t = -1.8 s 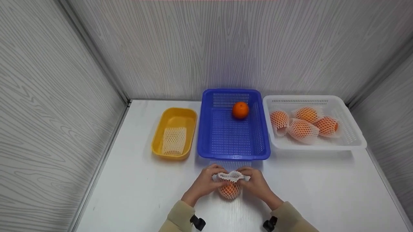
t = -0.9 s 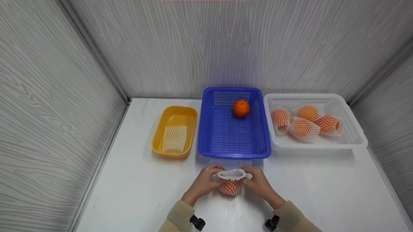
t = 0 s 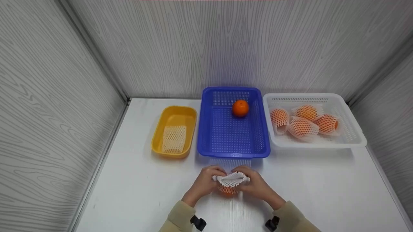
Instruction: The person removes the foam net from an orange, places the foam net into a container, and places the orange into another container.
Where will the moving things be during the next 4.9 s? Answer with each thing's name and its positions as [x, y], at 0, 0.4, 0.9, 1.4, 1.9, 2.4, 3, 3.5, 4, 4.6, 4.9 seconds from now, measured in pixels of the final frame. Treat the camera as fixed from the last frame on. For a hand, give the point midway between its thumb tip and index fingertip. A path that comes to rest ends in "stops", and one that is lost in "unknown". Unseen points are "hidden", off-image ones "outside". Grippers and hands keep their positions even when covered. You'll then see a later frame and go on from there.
orange: [228, 188] [231, 190] [231, 190] [232, 189] [232, 189] [232, 189] [231, 189] [232, 189] [232, 188] [232, 182] [233, 177]
white foam net: [230, 182] [228, 175] [226, 165] [203, 146] [176, 131] [177, 133] [178, 136] stops
left hand: [223, 176] [223, 171] [220, 164] [195, 142] [170, 126] [170, 128] [172, 132] [180, 139] [179, 137] [182, 135] [191, 136]
right hand: [230, 176] [228, 181] [228, 183] [227, 186] [227, 186] [227, 186] [227, 185] [227, 186] [227, 184] [228, 178] [229, 173]

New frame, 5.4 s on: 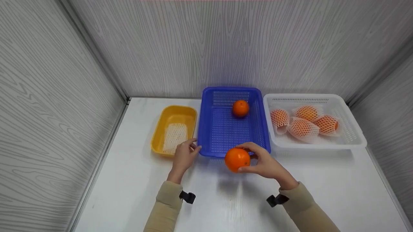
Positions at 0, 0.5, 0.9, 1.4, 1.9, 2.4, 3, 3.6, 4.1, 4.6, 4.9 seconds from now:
orange: [237, 160] [239, 131] [237, 116] [236, 115] [242, 126] stops
left hand: [197, 140] [198, 140] [198, 140] [198, 141] [198, 140] [197, 141] [197, 141] [197, 140] [202, 139] [214, 143] [225, 149]
right hand: [234, 155] [236, 126] [232, 109] [228, 108] [234, 119] [239, 122] [237, 121] [241, 117] [252, 121] [271, 116] [283, 113]

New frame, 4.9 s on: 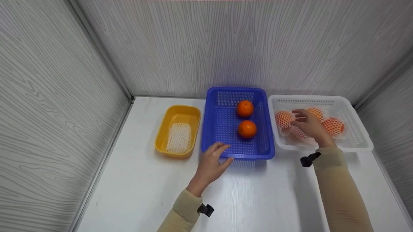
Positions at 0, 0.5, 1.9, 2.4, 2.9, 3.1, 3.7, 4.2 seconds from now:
orange: [301, 133] [303, 130] [307, 129] [311, 125] [299, 129] [285, 142] [261, 167] [247, 179]
white foam net: [301, 134] [302, 132] [305, 132] [308, 129] [299, 133] [286, 146] [262, 172] [248, 184]
left hand: [229, 149] [244, 157] [262, 159] [266, 157] [263, 158] [259, 160] [249, 166] [242, 176]
right hand: [288, 114] [297, 116] [303, 125] [306, 119] [297, 123] [283, 136] [260, 162] [246, 175]

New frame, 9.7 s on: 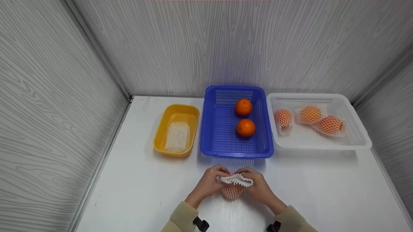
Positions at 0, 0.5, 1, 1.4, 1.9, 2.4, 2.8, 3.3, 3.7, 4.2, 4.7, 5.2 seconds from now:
orange: [232, 187] [232, 186] [232, 185] [233, 186] [233, 186] [233, 185] [233, 185] [233, 185] [233, 185] [234, 185] [236, 180] [236, 173]
white foam net: [234, 184] [234, 181] [235, 182] [232, 176] [225, 163] [201, 143] [177, 131] [175, 133] stops
left hand: [230, 178] [228, 174] [225, 175] [224, 169] [218, 162] [193, 143] [170, 130] [162, 128] [169, 136] [175, 140] [175, 138] [179, 136]

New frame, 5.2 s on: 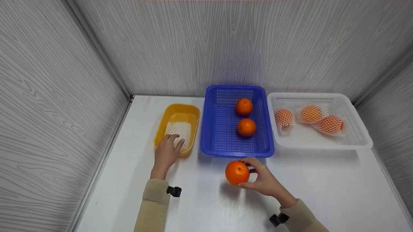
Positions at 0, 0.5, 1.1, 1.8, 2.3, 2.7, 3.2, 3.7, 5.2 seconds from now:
orange: [237, 173] [243, 158] [246, 131] [237, 113] [226, 119] [226, 128] [227, 134] [224, 133] [221, 136]
left hand: [180, 135] [189, 137] [200, 142] [202, 143] [202, 143] [202, 143] [202, 143] [202, 143] [213, 144]
right hand: [235, 169] [241, 155] [245, 128] [231, 107] [220, 114] [220, 124] [222, 132] [224, 127] [264, 114]

